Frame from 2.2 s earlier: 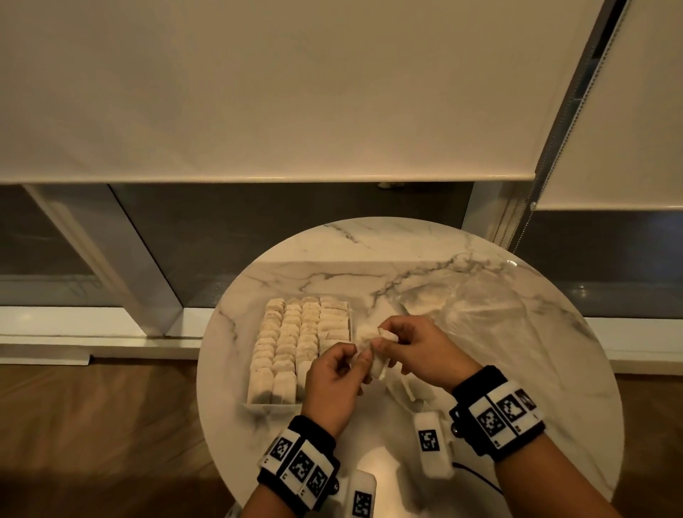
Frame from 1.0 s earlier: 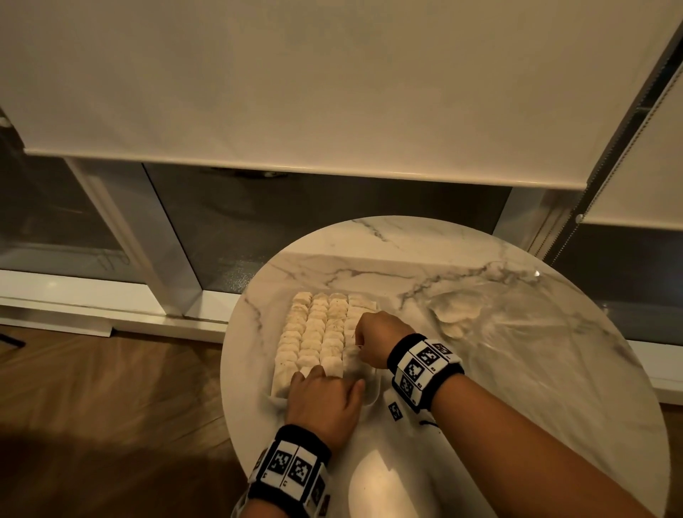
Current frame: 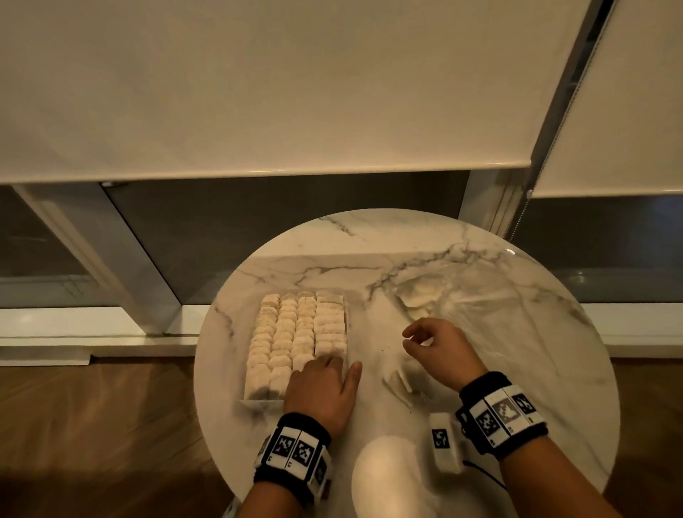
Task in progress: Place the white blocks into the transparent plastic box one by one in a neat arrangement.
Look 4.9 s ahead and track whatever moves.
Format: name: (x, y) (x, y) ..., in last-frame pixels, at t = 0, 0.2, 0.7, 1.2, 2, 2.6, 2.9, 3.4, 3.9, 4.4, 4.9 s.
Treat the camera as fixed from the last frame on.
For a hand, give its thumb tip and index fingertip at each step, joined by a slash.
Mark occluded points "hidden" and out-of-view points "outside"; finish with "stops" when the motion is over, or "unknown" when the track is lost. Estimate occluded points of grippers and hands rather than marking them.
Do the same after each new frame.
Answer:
white tea bag: (407, 377) (407, 377) (409, 379) (410, 359) (382, 340) (364, 345) (330, 343) (323, 349) (322, 358) (331, 363) (331, 363)
left hand: (358, 363)/(342, 368) (356, 357)/(346, 343) (411, 407)/(408, 396) (412, 404)/(407, 398) (368, 333)/(373, 338) (343, 341)/(347, 354) (321, 366)/(312, 383) (332, 373)/(325, 387) (332, 373)/(330, 374) (335, 373)/(329, 386) (343, 371)/(335, 391)
right hand: (406, 341)/(403, 337) (420, 363)/(414, 351) (409, 393)/(408, 373) (413, 356)/(416, 357) (391, 332)/(389, 320) (363, 323)/(365, 325) (333, 333)/(329, 327) (333, 343)/(320, 337) (322, 359)/(315, 351) (347, 320)/(330, 312) (399, 386)/(396, 350)

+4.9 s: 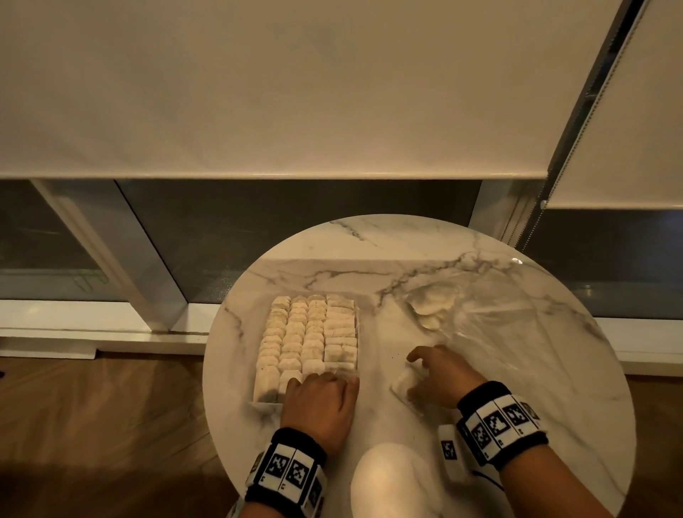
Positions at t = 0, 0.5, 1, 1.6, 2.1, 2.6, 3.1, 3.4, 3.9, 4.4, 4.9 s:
white tea bag: (406, 387) (405, 386) (410, 393) (364, 357) (339, 359) (339, 364) (339, 369) stops
left hand: (354, 377)/(344, 397) (355, 376)/(345, 393) (357, 378)/(347, 393) (354, 360)/(361, 365) (349, 386)/(339, 401) (347, 389)/(336, 404) (348, 387)/(344, 392) (349, 387)/(345, 394) (348, 388)/(338, 405) (348, 388)/(348, 390) (393, 371)/(391, 363)
right hand: (409, 394)/(406, 358) (416, 401)/(408, 369) (408, 381)/(418, 383) (364, 350)/(361, 354) (347, 349)/(338, 352) (331, 369)/(333, 363) (336, 356)/(331, 349) (348, 338)/(333, 329) (357, 334)/(342, 334) (380, 367)/(364, 351) (497, 366)/(492, 350)

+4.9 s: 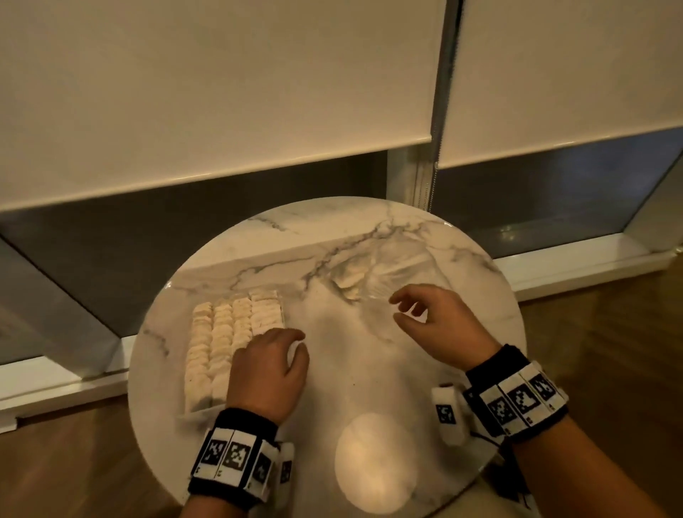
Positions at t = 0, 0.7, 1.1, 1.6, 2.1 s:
clear plastic bag: (390, 280) (395, 283) (394, 275) (389, 276) (392, 255)
left hand: (304, 346)/(308, 339) (387, 352)/(392, 349) (386, 281)/(387, 282) (329, 279)/(340, 241) (346, 303)/(370, 220)
right hand: (395, 315)/(389, 302) (462, 322)/(453, 314) (455, 283)/(438, 282) (464, 287)/(439, 272) (395, 293)/(377, 299)

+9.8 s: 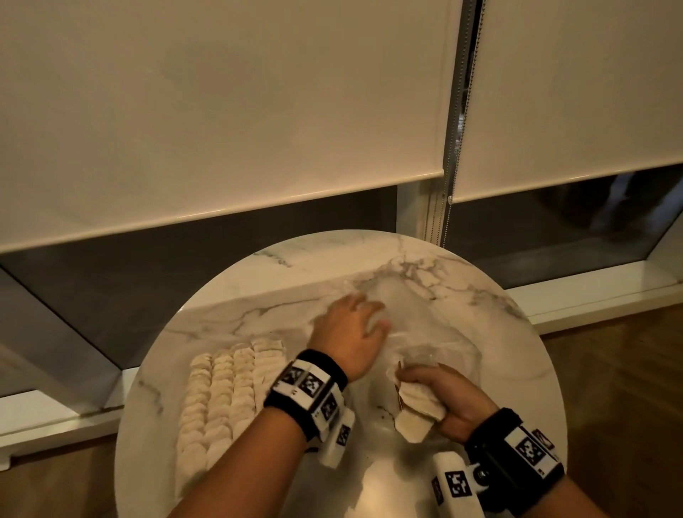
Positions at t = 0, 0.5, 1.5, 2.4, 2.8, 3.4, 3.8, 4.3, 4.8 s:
clear plastic bag: (416, 336) (388, 338) (373, 351) stops
bunch of white tea bags: (417, 407) (470, 370) (405, 376) (358, 398) (336, 417) (305, 459) (335, 418) (341, 424) (340, 424)
white tea bag: hidden hidden hidden (317, 407) (257, 384) (276, 408) (219, 377) (236, 450) (241, 451)
left hand: (387, 318)/(382, 297) (364, 366)/(366, 348) (351, 369)/(360, 357) (310, 395)/(315, 398) (263, 378)/(265, 364) (279, 387)/(285, 383) (209, 368)/(215, 369) (244, 434)/(246, 433) (253, 412)/(254, 400)
right hand: (396, 378)/(397, 376) (455, 340)/(443, 329) (413, 337)/(390, 341) (361, 363)/(344, 366) (334, 393)/(323, 392) (284, 453)/(272, 433) (321, 426)/(315, 385) (329, 431)/(317, 403) (322, 429)/(316, 409)

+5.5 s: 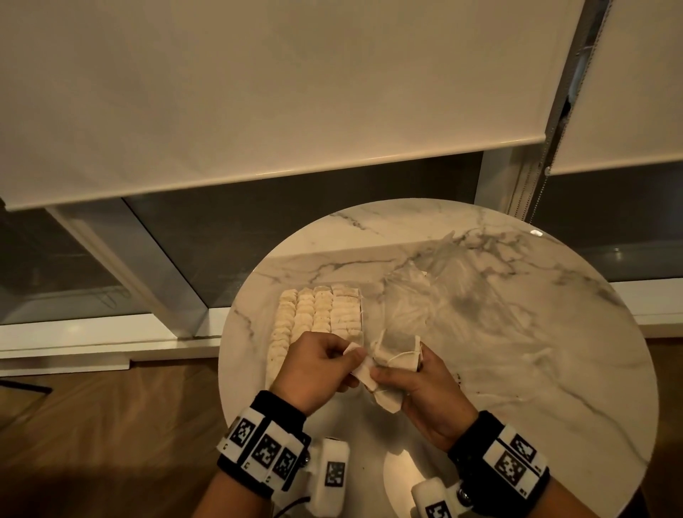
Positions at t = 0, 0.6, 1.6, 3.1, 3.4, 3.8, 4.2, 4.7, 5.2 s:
bunch of white tea bags: (395, 371) (404, 366) (405, 366) (388, 391) (387, 390) (394, 383) (396, 382) (401, 377) (403, 376)
white tea bag: (361, 365) (281, 364) (282, 374) hidden hidden hidden hidden hidden hidden
white tea bag: hidden hidden hidden (389, 368) (363, 336) (335, 334) (345, 368) stops
left hand: (362, 350)/(361, 360) (289, 349)/(285, 352) (287, 362)/(294, 346) (380, 375)/(390, 361) (355, 322)/(360, 323) (325, 321)/(329, 325) (344, 357)/(345, 354) (342, 356)/(346, 350) (345, 366)/(333, 384)
right hand: (371, 374)/(375, 343) (381, 369)/(384, 350) (387, 359)/(384, 347) (401, 344)/(362, 349) (390, 350)/(367, 359) (393, 355)/(377, 350) (396, 355)/(381, 347) (407, 349)/(383, 345) (412, 347)/(387, 347)

